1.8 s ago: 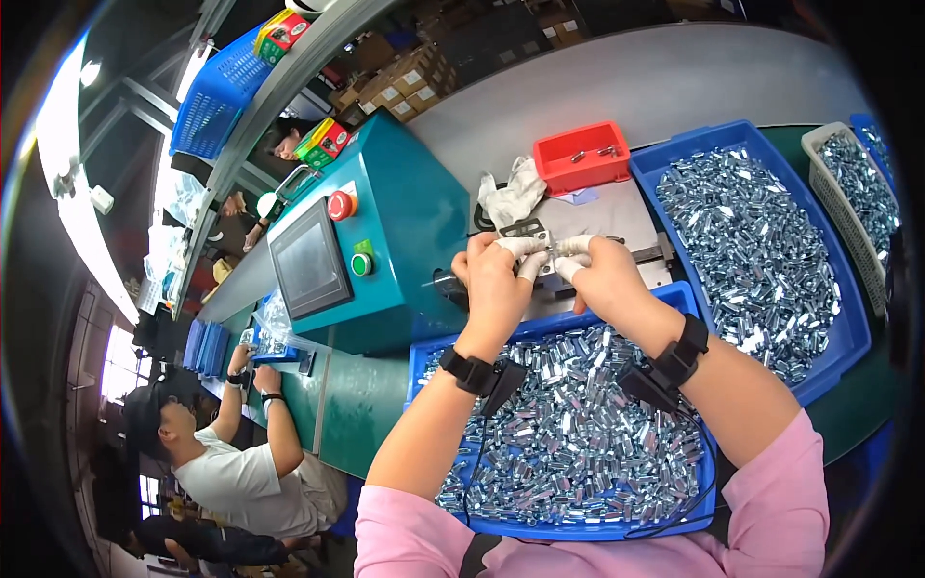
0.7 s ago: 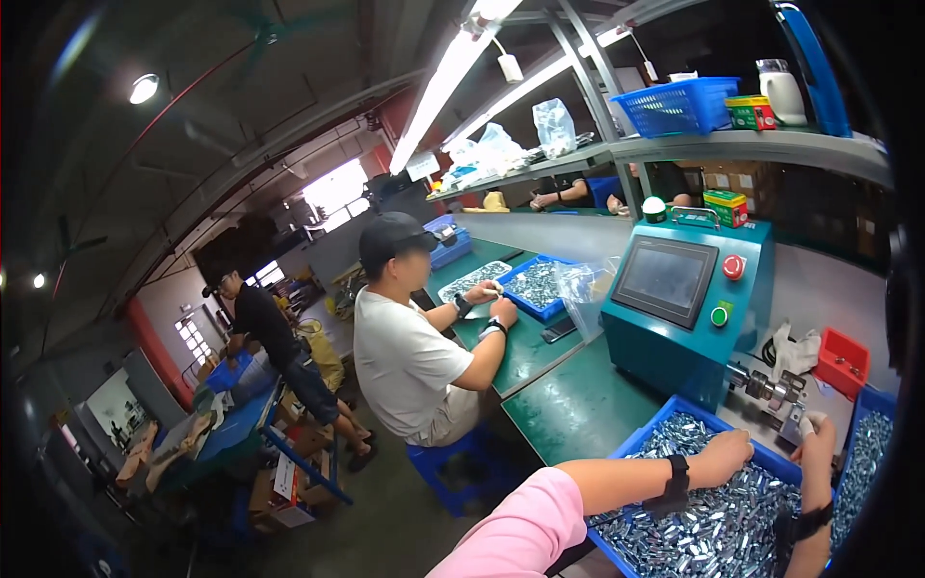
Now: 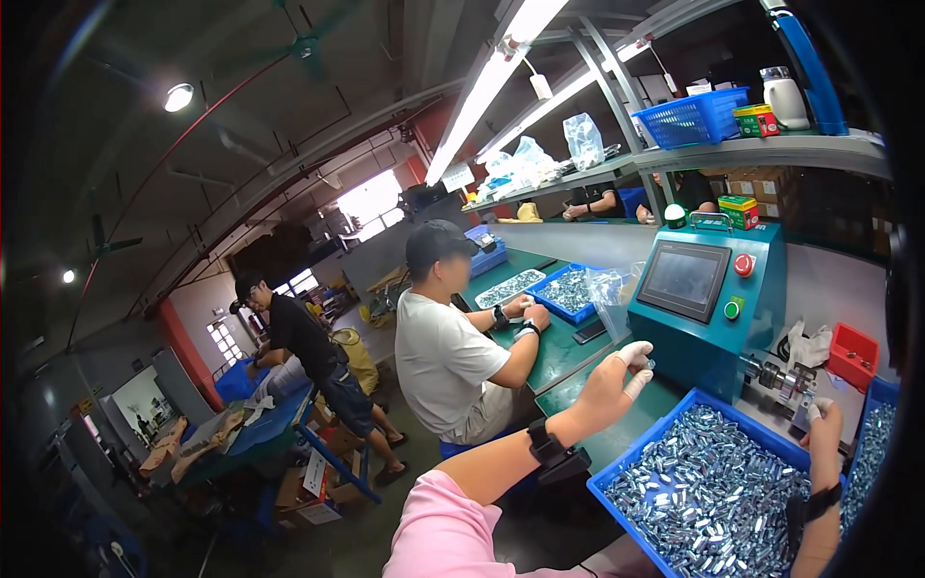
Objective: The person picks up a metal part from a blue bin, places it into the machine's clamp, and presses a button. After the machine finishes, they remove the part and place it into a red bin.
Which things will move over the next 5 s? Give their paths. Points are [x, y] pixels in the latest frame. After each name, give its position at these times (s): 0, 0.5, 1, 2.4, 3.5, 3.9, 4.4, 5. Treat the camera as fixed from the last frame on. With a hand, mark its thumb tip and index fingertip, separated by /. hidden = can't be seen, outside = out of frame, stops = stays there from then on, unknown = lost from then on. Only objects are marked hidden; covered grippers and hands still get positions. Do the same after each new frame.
small silver metal part: [647, 366] [656, 376] [664, 381] [594, 347] [767, 423] [761, 429] [760, 422] hidden
left hand: [648, 374]/[648, 345] [654, 387]/[656, 353] [661, 393]/[663, 357] [593, 351]/[584, 325] [761, 427]/[768, 392] [758, 433]/[764, 422] [757, 426]/[763, 417] [721, 325]/[726, 310]
right hand: [814, 406]/[813, 405] [812, 404]/[809, 403] [812, 405]/[810, 405] [818, 411]/[817, 408] [806, 424]/[803, 425] [798, 432]/[793, 420] [796, 434]/[792, 419] [808, 422]/[804, 416]

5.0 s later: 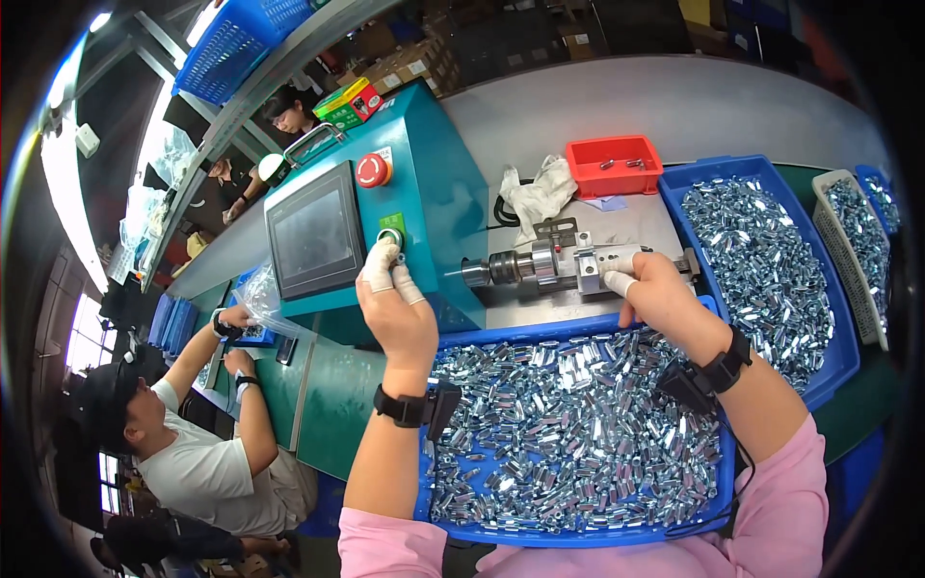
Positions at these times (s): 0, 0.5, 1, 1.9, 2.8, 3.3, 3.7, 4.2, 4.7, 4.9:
sliding metal clamp: [601, 269] [588, 276] [603, 261] [603, 259] [584, 291] [598, 276] [594, 267] [595, 265] [598, 286] [582, 274]
small silver metal part: hidden hidden hidden hidden hidden [497, 336] [495, 342] [498, 325] [520, 313] [518, 306]
left hand: [396, 265]/[391, 243] [421, 260]/[410, 245] [429, 258]/[420, 244] [432, 258]/[425, 245] [421, 266]/[412, 246] [495, 345]/[495, 320] [497, 351]/[495, 329] [500, 340]/[494, 314] [523, 325]/[509, 297] [521, 320]/[507, 291]
right hand: [607, 282]/[594, 276] [607, 235]/[631, 245] [601, 192]/[623, 188] [610, 220]/[632, 209] [624, 267]/[621, 262] [611, 287]/[604, 258] [600, 324]/[588, 276] [598, 325]/[588, 273] [629, 255]/[632, 269] [602, 243]/[625, 247]

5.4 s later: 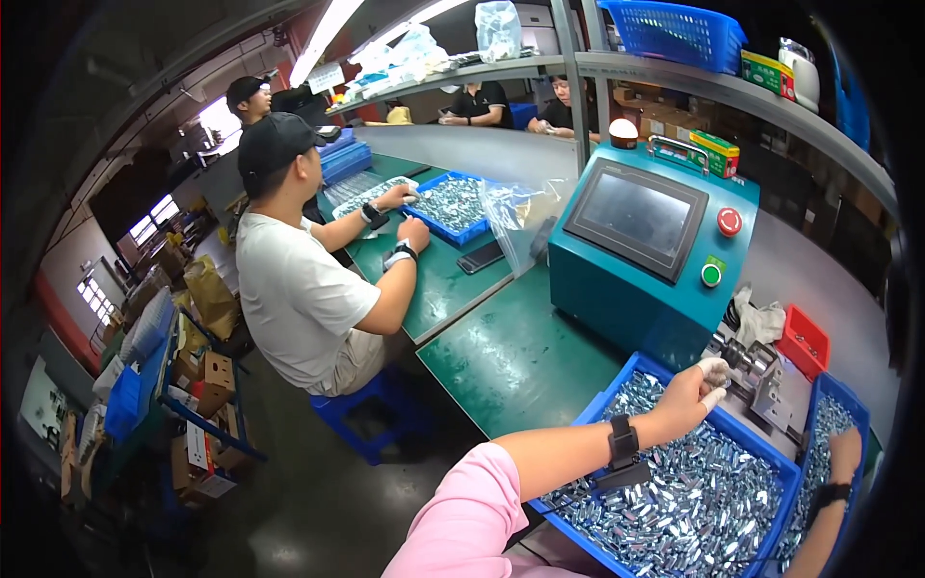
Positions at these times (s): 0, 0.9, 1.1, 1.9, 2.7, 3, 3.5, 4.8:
small silver metal part: [724, 383] hidden hidden [764, 385] hidden hidden hidden hidden
small silver metal part: hidden hidden hidden hidden [697, 439] [706, 438] [710, 427] [724, 428]
left hand: [720, 393]/[724, 364] [716, 403]/[726, 392] [737, 385]/[746, 375] [758, 383]/[762, 374] [695, 448]/[698, 435] [702, 445]/[709, 432] [708, 433]/[715, 422] [718, 436]/[725, 424]
right hand: [836, 432]/[845, 434] [767, 401]/[756, 411] [762, 397]/[750, 405] [764, 401]/[753, 405] [744, 424]/[745, 398] [742, 427]/[744, 397] [764, 405]/[755, 399] [816, 401]/[820, 415]

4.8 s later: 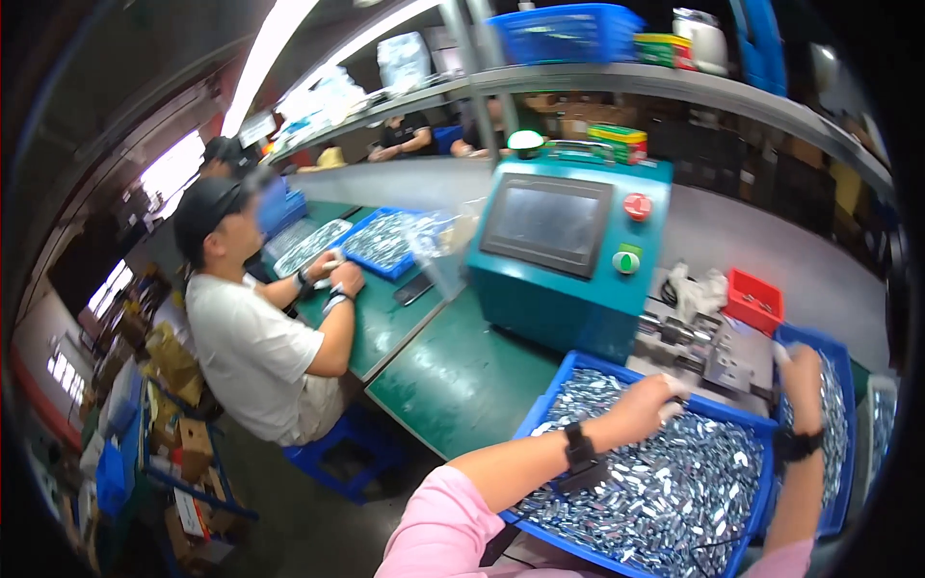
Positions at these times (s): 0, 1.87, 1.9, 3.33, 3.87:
sliding metal clamp: [734, 357] [720, 366] [717, 365] hidden [722, 361]
left hand: [677, 409]/[681, 396] [672, 417]/[675, 401] [666, 421]/[667, 404] [654, 437]/[653, 422] [654, 437]/[654, 423]
right hand: [779, 349]/[788, 361] [725, 365]/[723, 363] [725, 365]/[722, 363] unknown

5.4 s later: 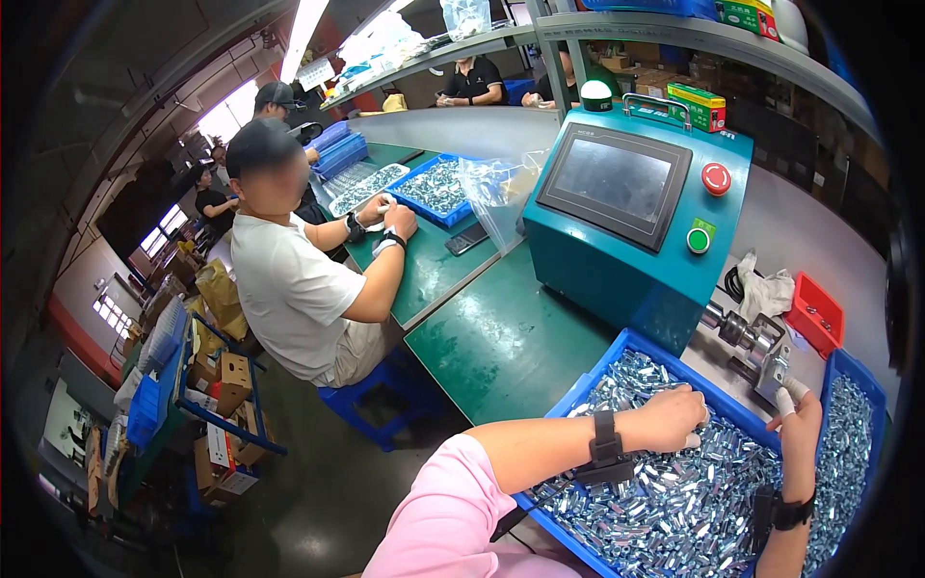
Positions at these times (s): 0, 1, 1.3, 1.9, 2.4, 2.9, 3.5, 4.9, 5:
sliding metal clamp: [775, 381] [775, 381] [774, 381] [775, 381] [775, 380] [776, 378] [784, 374] [779, 344] [780, 345]
right hand: [783, 389]/[782, 381] [782, 392]/[780, 382] [783, 389]/[782, 380] [782, 392]/[781, 381] [783, 391]/[782, 381] [785, 387]/[784, 379] [791, 382]/[790, 372] [784, 349]/[783, 342] [784, 350]/[783, 343]

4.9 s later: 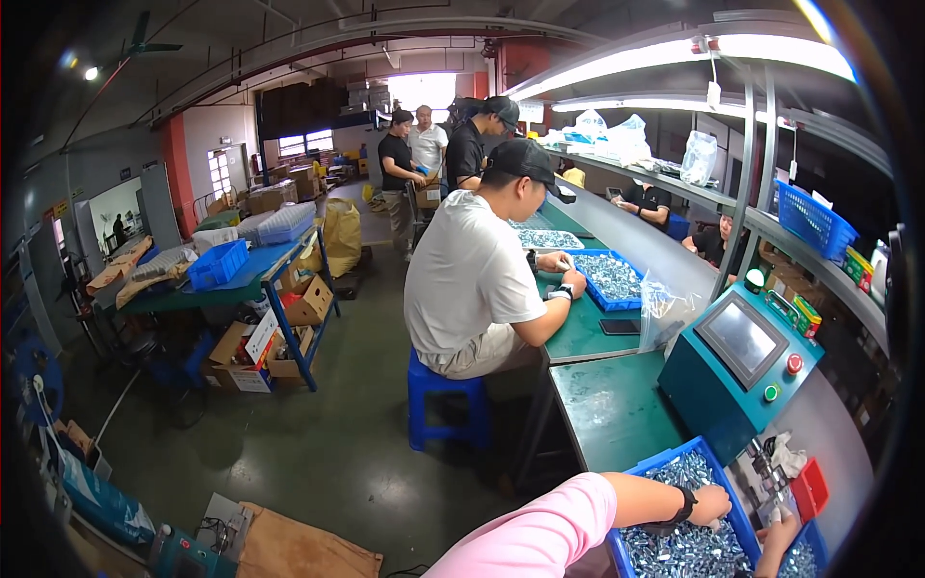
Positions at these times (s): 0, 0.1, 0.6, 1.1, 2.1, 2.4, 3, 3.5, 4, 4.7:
right hand: [778, 509]/[778, 507] [778, 510]/[778, 507] [778, 510]/[777, 508] [776, 515]/[777, 512] [775, 526]/[777, 522] [776, 524]/[777, 521] [774, 526]/[775, 522] stops

